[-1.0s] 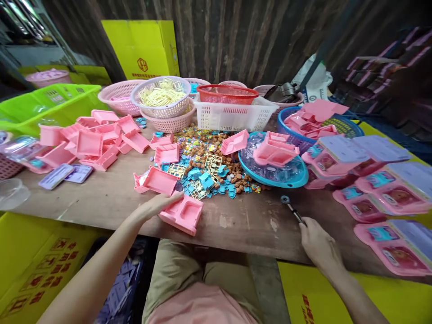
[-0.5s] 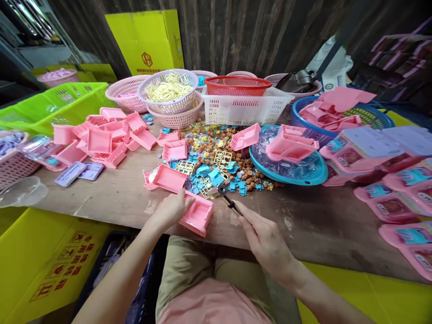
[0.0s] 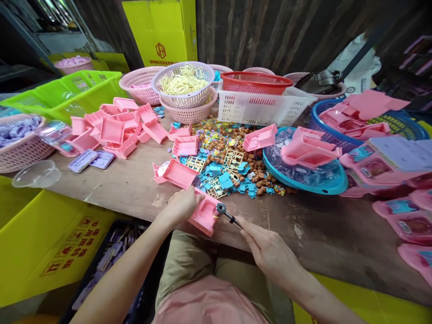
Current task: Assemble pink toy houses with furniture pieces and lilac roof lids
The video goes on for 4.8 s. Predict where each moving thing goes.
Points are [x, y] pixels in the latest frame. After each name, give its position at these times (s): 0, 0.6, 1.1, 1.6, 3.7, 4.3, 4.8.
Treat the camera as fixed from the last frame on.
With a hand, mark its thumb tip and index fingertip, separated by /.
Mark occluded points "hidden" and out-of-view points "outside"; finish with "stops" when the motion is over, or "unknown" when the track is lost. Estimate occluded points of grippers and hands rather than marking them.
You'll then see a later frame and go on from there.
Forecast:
small black-handled hammer: [236, 222] [252, 221] [238, 219] [220, 216] hidden [365, 258] [365, 258]
pink toy house body: [204, 212] [195, 223] [195, 217] [192, 216] [155, 203] stops
pink house back wall half: [180, 175] [180, 175] [180, 175] [180, 175] [180, 175] [179, 170] [218, 228]
pink house front half with step: [260, 138] [260, 138] [260, 138] [260, 138] [260, 138] [259, 138] [264, 128]
left hand: [200, 193]/[193, 195] [201, 221]/[212, 204] [188, 231]/[204, 196] [187, 229]/[194, 201] [166, 169]/[159, 155] [169, 155]/[172, 157] [223, 202]/[225, 205]
right hand: [245, 231]/[231, 216] [259, 224]/[248, 209] [239, 227]/[227, 213] [225, 229]/[212, 215] unknown

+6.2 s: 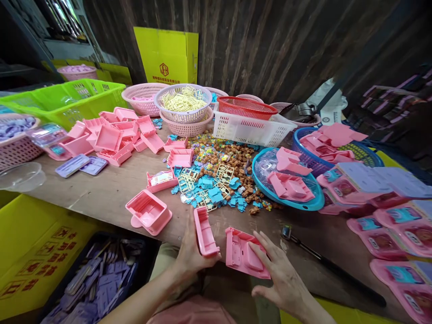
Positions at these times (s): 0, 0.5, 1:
pink house back wall half: [205, 232] [208, 239] [218, 255]
pink house front half with step: [247, 253] [255, 240] [235, 225]
left hand: [220, 251]/[199, 209] [201, 230]/[220, 221] [226, 254]/[227, 213]
right hand: [250, 284]/[249, 244] [275, 231]/[259, 228] [251, 229]/[249, 209]

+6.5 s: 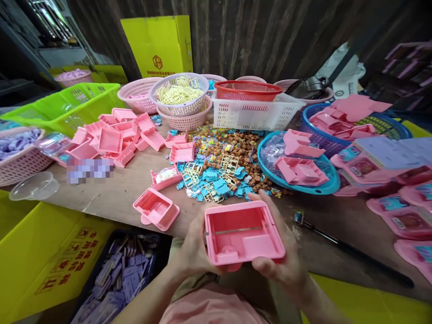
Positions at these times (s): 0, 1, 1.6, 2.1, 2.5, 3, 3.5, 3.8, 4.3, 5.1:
small black-handled hammer: [348, 248] [348, 248] [348, 248] [348, 248] [348, 248] [273, 233] [273, 232] [273, 245] [283, 238] [263, 229]
pink house back wall half: [235, 217] [232, 232] [219, 226] [233, 218] [211, 234] [217, 236] [218, 237] [219, 236] [212, 238] [207, 232]
pink house front half with step: [244, 248] [233, 268] [220, 257] [234, 245] [216, 220] [220, 220] [221, 221] [221, 221] [220, 224] [206, 217]
left hand: [235, 265]/[221, 211] [226, 294]/[228, 219] [217, 286]/[217, 219] [226, 245]/[218, 211] [214, 201]/[211, 212] [216, 215]/[210, 195] [216, 212]/[210, 200] [216, 213]/[210, 200] [223, 228]/[239, 201] [199, 241]/[210, 197]
right hand: [251, 270]/[266, 199] [232, 238]/[223, 209] [244, 231]/[230, 190] [254, 246]/[244, 207] [324, 236]/[326, 232] [272, 235]/[266, 238] [274, 242]/[259, 222] [274, 254]/[255, 232] [283, 241]/[268, 223] [258, 237]/[242, 220]

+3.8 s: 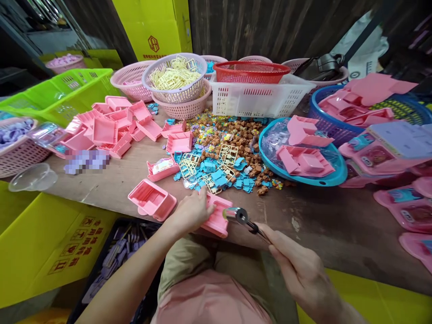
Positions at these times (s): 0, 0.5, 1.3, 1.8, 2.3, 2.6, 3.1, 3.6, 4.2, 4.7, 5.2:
small black-handled hammer: [267, 239] [279, 233] [257, 223] [294, 208] [361, 237] [373, 248] stops
pink house back wall half: [216, 226] [208, 230] [207, 220] [214, 218] [220, 210] [223, 216] [219, 213] [214, 206] [204, 200] [188, 195] [187, 196]
pink house front half with step: [219, 212] [216, 215] [205, 207] [194, 218] [226, 198] [228, 204] [209, 204] [212, 225] [202, 217] [187, 211] [187, 213]
left hand: [212, 204]/[207, 191] [218, 219]/[236, 192] [195, 231]/[206, 188] [198, 239]/[192, 189] [206, 200]/[216, 202] [205, 202]/[222, 211] [203, 209]/[220, 212] [186, 219]/[186, 209] [157, 197]/[161, 184] [163, 205]/[167, 201] [175, 137]/[180, 136]
right hand: [269, 246]/[250, 224] [280, 233]/[264, 215] [253, 228]/[238, 212] [289, 218]/[278, 200] [356, 237]/[347, 221] [309, 223]/[315, 204] [210, 221]/[224, 191] [220, 229]/[227, 198] [212, 223]/[215, 195] [195, 224]/[200, 189] [323, 137]/[317, 131]

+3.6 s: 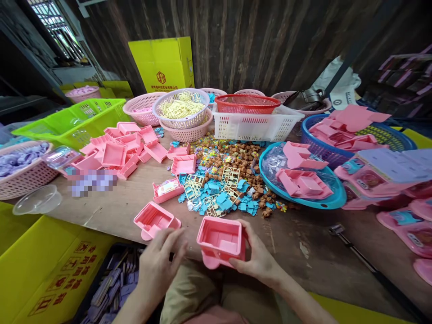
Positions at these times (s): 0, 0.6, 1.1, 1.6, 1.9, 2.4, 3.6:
pink house back wall half: [221, 229] [210, 223] [194, 218] stops
pink house front half with step: [219, 250] [207, 241] [192, 234] stops
pink house back wall half: [184, 165] [184, 165] [184, 165] [184, 165] [185, 162] [238, 229] [281, 250]
pink house front half with step: [302, 157] [302, 157] [302, 157] [302, 157] [317, 134] [323, 264] [297, 246]
left hand: [193, 244]/[192, 232] [163, 220]/[167, 206] [169, 229]/[172, 224] [181, 159]/[185, 158] [183, 151]/[187, 153] [223, 202]/[232, 190] [299, 296]/[276, 224]
right hand: [227, 255]/[232, 221] [219, 248]/[220, 217] [201, 249]/[205, 211] [317, 162]/[311, 156] [313, 146]/[309, 149] [337, 253]/[331, 258] [292, 256]/[294, 227]

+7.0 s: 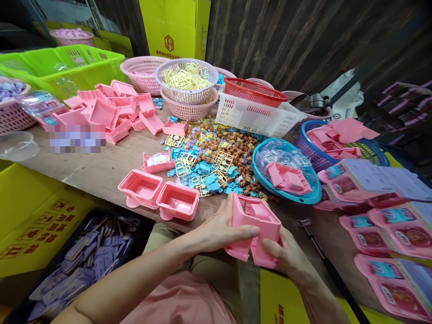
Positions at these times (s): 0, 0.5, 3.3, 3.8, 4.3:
pink house back wall half: [241, 229] [243, 226] [270, 240] [273, 231] [279, 226]
pink house front half with step: [267, 232] [266, 232] [267, 262] [271, 262] [276, 260]
left hand: [261, 232]/[252, 203] [252, 215]/[248, 205] [249, 269]/[252, 208] [250, 276]/[256, 209] [248, 306]/[255, 196]
right hand: [260, 236]/[249, 208] [260, 228]/[246, 207] [254, 219]/[246, 203] [258, 225]/[252, 196] [270, 287]/[266, 210]

